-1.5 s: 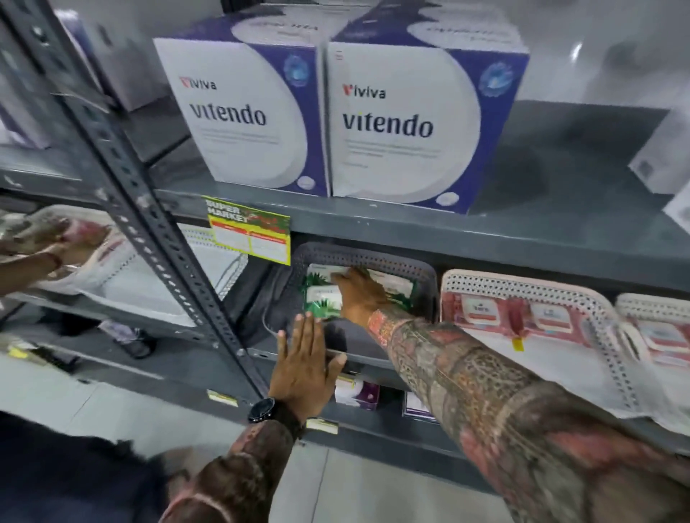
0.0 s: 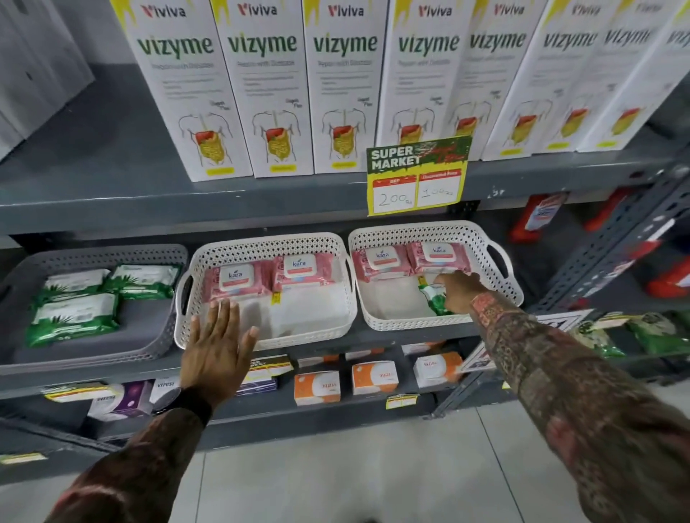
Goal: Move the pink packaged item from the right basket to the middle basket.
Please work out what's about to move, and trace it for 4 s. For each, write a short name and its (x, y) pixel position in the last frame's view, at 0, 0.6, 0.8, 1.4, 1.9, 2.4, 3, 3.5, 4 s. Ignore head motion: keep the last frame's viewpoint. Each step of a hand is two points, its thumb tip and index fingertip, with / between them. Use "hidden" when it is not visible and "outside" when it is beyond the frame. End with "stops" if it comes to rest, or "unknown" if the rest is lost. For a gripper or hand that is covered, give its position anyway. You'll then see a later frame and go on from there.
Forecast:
green wipes pack: (440, 294) (305, 251) (174, 270) (110, 310) (132, 314) stops
pink Kara wipes pack: (382, 261) (382, 261) (382, 261) (382, 261) (382, 261) (382, 261) (376, 255) (259, 262) (231, 300)
left hand: (252, 331)/(231, 306) (161, 335)/(140, 306) (74, 357)/(63, 329) (76, 371)/(51, 341) (258, 323)/(249, 291) (317, 328)/(299, 301) (317, 326)/(297, 296) (193, 345)/(183, 315) (193, 349)/(183, 318)
right hand: (449, 299)/(437, 281) (308, 277)/(306, 227) (179, 298)/(176, 245) (106, 339)/(115, 289) (298, 268)/(302, 238) (412, 284)/(404, 250) (373, 275)/(373, 237) (252, 286)/(249, 243) (233, 335)/(222, 277)

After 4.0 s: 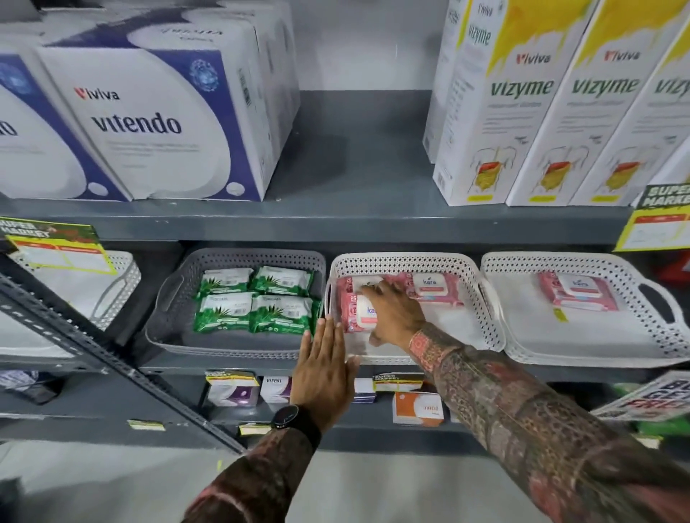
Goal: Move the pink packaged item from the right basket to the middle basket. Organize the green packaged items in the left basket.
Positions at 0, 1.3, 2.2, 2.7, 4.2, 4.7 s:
pink Kara wipes pack: (578, 290) (555, 298) (422, 313) (436, 315) stops
left hand: (353, 356)/(337, 323) (464, 379)/(444, 340) (403, 370)/(381, 330) (309, 330)/(298, 301) (232, 292)/(224, 270) (234, 294)/(226, 273)
right hand: (373, 345)/(364, 288) (567, 320)/(563, 285) (437, 338)/(424, 291) (362, 309)/(350, 269) (248, 295)/(269, 269) (246, 298)/(268, 273)

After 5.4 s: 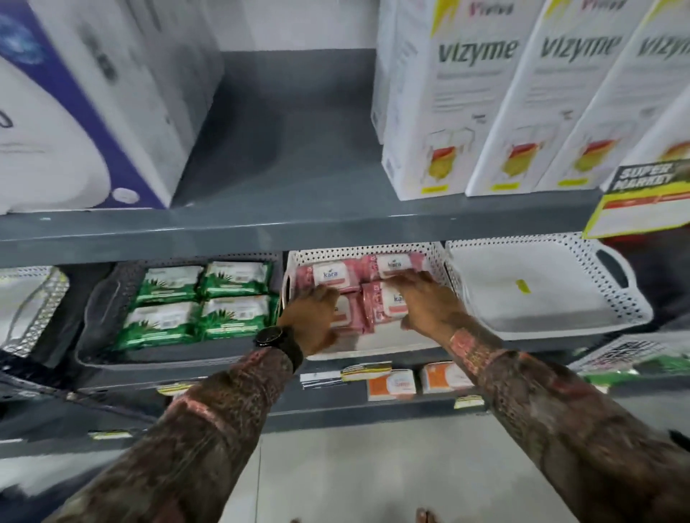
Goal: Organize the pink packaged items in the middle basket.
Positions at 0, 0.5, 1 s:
pink Kara wipes pack: (389, 302) (397, 315) (393, 319)
left hand: (338, 335)/(334, 291) (351, 335)/(337, 295) (352, 287)/(333, 262)
right hand: (406, 328)/(388, 281) (414, 329)/(395, 292) (371, 286)/(384, 254)

